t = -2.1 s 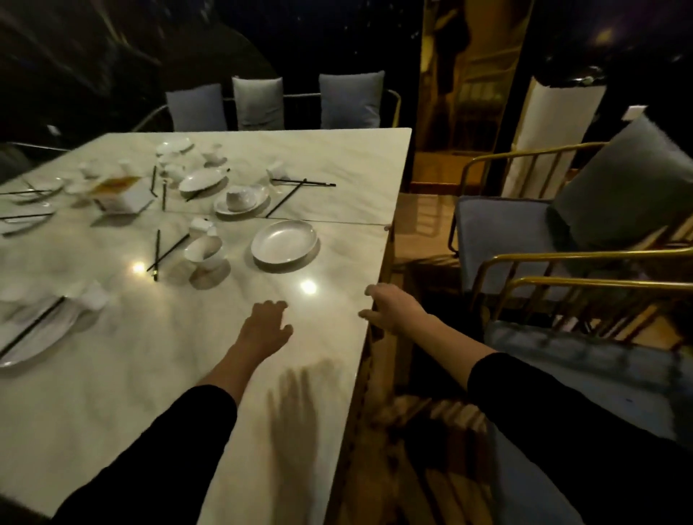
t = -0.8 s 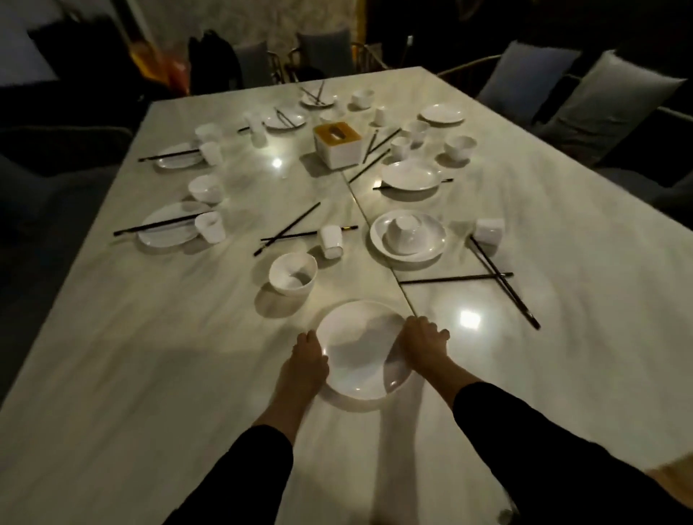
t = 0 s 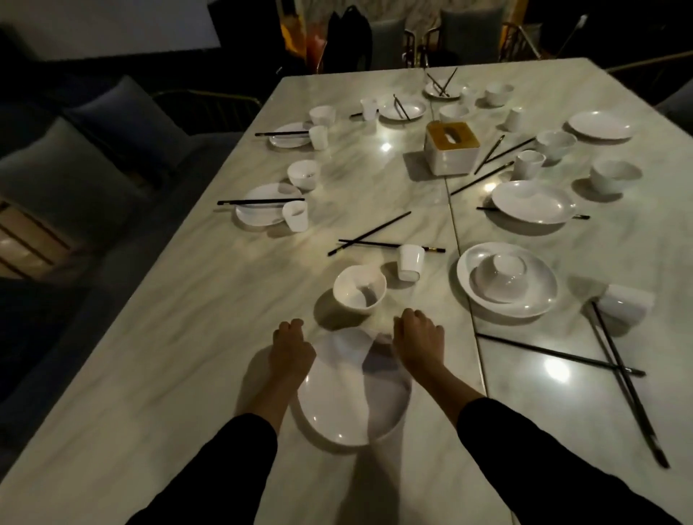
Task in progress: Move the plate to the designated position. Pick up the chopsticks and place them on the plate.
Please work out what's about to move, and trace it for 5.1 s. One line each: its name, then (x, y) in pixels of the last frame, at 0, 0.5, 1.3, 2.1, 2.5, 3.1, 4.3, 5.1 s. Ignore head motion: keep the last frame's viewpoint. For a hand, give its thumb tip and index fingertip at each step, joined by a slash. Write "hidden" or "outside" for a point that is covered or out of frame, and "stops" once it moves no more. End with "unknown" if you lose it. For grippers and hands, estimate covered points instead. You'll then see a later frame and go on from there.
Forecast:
black chopstick: (369, 233) (378, 225) (347, 191) (345, 409) (348, 412) (351, 406) (350, 399) (350, 399)
black chopstick: (391, 246) (392, 252) (414, 209) (365, 409) (362, 409) (359, 404) (355, 399) (355, 399)
left hand: (299, 348)/(300, 324) (342, 240)/(345, 235) (333, 232)/(328, 226) (347, 425)/(345, 419) (346, 426)/(344, 424) (348, 405)/(349, 397) (335, 390)/(340, 388) (338, 294)/(343, 286)
right hand: (398, 317)/(402, 323) (402, 237)/(401, 233) (432, 210)/(424, 208) (358, 411)/(362, 412) (355, 412)/(361, 407) (361, 404)/(362, 396) (363, 384)/(366, 381) (388, 266)/(419, 247)

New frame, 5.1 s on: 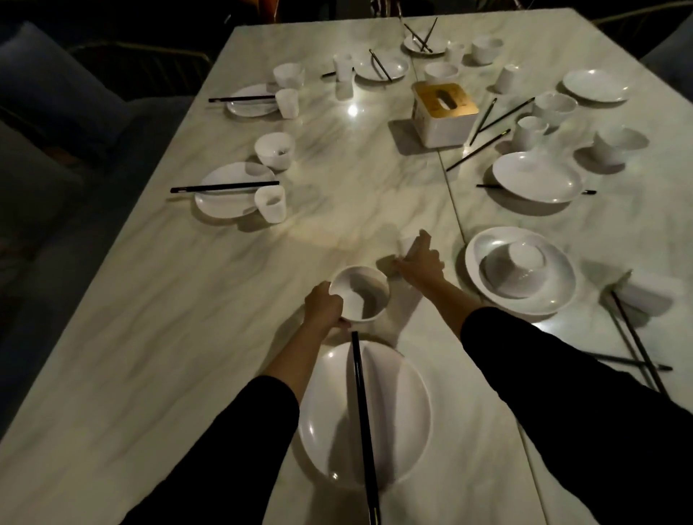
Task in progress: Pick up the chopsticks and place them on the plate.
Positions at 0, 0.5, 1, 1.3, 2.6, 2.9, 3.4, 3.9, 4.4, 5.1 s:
white bowl: (358, 293) (313, 314) (300, 331) (300, 331) (300, 331) (300, 330) (303, 326) stops
small white cup: (410, 249) (415, 283) (411, 323) (409, 330) (415, 324) stops
left hand: (335, 302)/(338, 291) (295, 322)/(289, 308) (308, 399)/(304, 397) (299, 414)/(310, 408) (302, 405)/(309, 403) (293, 351)/(289, 330) (301, 356)/(300, 340) (306, 388)/(312, 374) (332, 417)/(334, 405) (363, 429)/(362, 419)
right hand: (390, 263)/(423, 237) (396, 294)/(428, 266) (380, 339)/(424, 309) (385, 349)/(423, 313) (408, 349)/(423, 294) (409, 349)/(424, 293) (409, 349)/(420, 294) (410, 349)/(417, 298) (409, 401)/(424, 371) (371, 434)/(373, 418)

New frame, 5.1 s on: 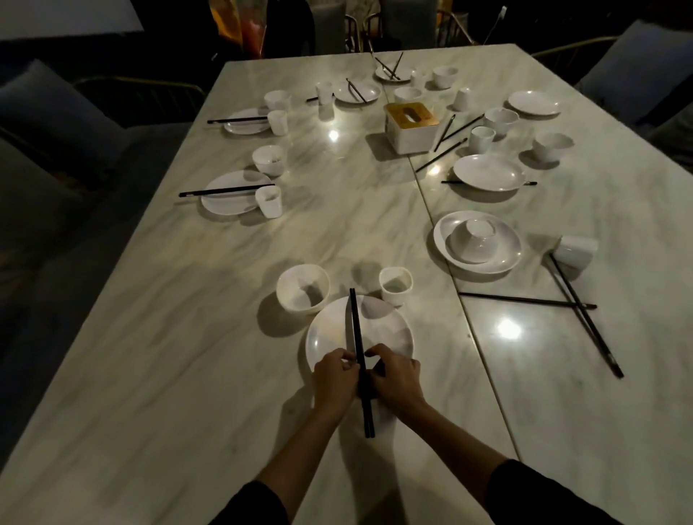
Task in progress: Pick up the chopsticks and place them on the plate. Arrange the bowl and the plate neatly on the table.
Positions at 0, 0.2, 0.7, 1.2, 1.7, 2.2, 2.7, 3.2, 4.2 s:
white bowl: (474, 240) (474, 240) (474, 240) (474, 240) (474, 240) (474, 235) (488, 230) (494, 239) (506, 306)
left hand: (357, 360)/(356, 355) (358, 361)/(356, 356) (387, 346)/(394, 341) (533, 320)/(531, 307) (498, 286)/(484, 274) (482, 246)/(461, 217) (479, 234)/(471, 208) (476, 239)/(468, 241) (500, 299)/(474, 309)
right hand: (363, 363)/(364, 353) (363, 364)/(365, 353) (444, 352)/(441, 343) (608, 316)/(603, 308) (545, 272)/(543, 250) (477, 250)/(477, 215) (495, 228)/(484, 221) (510, 228)/(498, 238) (524, 279)/(520, 288)

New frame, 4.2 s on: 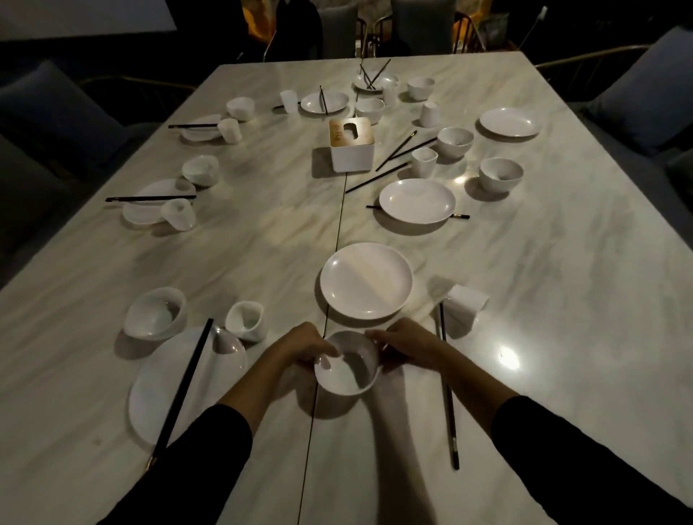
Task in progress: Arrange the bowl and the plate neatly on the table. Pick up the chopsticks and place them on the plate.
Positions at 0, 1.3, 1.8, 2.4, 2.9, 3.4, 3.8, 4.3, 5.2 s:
white plate: (367, 281) (424, 380) (407, 482) (417, 484) stops
black chopstick: (394, 356) (394, 356) (394, 356) (393, 353) (411, 337) (416, 359) (396, 479) (407, 488) (408, 487)
black chopstick: (448, 390) (448, 390) (448, 390) (446, 373) (488, 406) (473, 408) (420, 486) (414, 493) (413, 487)
left hand: (344, 354)/(325, 358) (365, 376)/(360, 360) (348, 487)/(344, 467) (423, 386)/(426, 368) (423, 348)/(413, 338) (429, 380)/(431, 375) (401, 494)/(405, 486) (404, 502)/(407, 496) (380, 463)/(382, 462)
right hand: (368, 336)/(370, 344) (487, 409)/(483, 376) (465, 489)/(468, 460) (437, 392)/(449, 387) (496, 414)/(494, 409) (474, 413)/(475, 414) (423, 484)/(419, 487) (423, 496)/(415, 484) (430, 472)/(435, 456)

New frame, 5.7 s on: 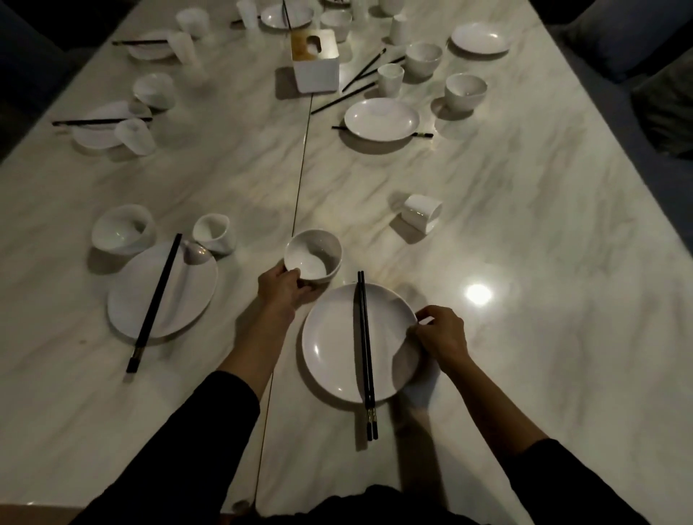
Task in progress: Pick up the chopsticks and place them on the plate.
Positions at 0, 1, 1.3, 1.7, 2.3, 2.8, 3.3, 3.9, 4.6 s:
white bowl: (313, 255) (322, 226) stops
white plate: (362, 342) (372, 297) stops
black chopstick: (365, 355) (365, 355) (365, 355) (371, 307) (369, 306) (373, 285) stops
black chopstick: (369, 355) (369, 355) (369, 355) (375, 307) (374, 307) (378, 285) stops
small white cup: (421, 213) (421, 213) (421, 213) (421, 213) (421, 213) (421, 213) (416, 226) (407, 234) (412, 237)
left hand: (303, 275)/(296, 264) (317, 248)/(303, 242) (359, 299)/(358, 291) (366, 306)/(366, 296) (365, 313)/(367, 293) (325, 295)/(311, 277) (320, 292)/(326, 282) (321, 294)/(322, 280) (398, 317)/(406, 305)
right hand: (413, 330)/(413, 321) (421, 297)/(422, 285) (388, 287)/(391, 274) (380, 295)/(382, 279) (381, 299)/(381, 282) (412, 226)/(451, 200) (414, 241)/(418, 212) (406, 248)/(400, 212) (451, 325)/(458, 314)

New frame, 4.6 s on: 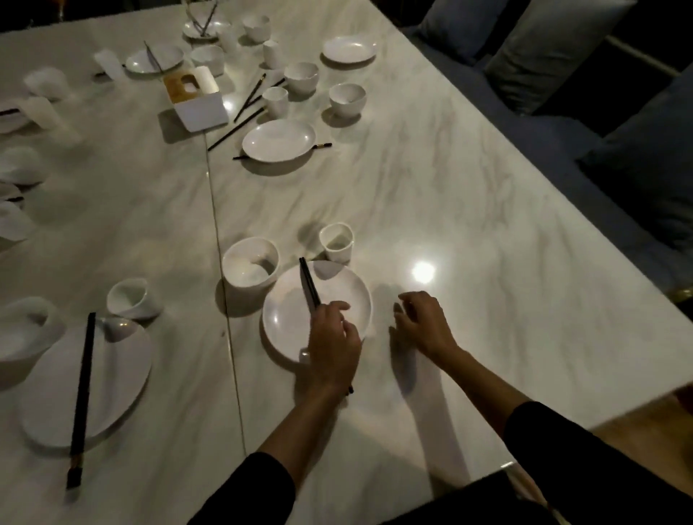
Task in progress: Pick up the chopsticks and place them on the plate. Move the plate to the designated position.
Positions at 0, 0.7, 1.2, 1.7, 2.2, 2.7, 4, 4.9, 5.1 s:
white plate: (278, 141) (278, 141) (278, 141) (278, 141) (278, 141) (278, 141) (281, 140) (302, 172) (332, 166)
left hand: (345, 320)/(349, 306) (554, 297)/(544, 272) (607, 243)/(587, 212) (626, 205)/(595, 185) (561, 196)/(527, 184) (496, 146)/(465, 131) (343, 143)/(320, 147) (335, 152)/(325, 159) (367, 150)/(362, 148)
right hand: (395, 310)/(398, 299) (576, 293)/(571, 265) (629, 242)/(630, 210) (648, 192)/(637, 168) (579, 179)/(558, 147) (505, 146)/(483, 117) (326, 106)/(317, 105) (322, 109)/(313, 112) (346, 104)/(346, 99)

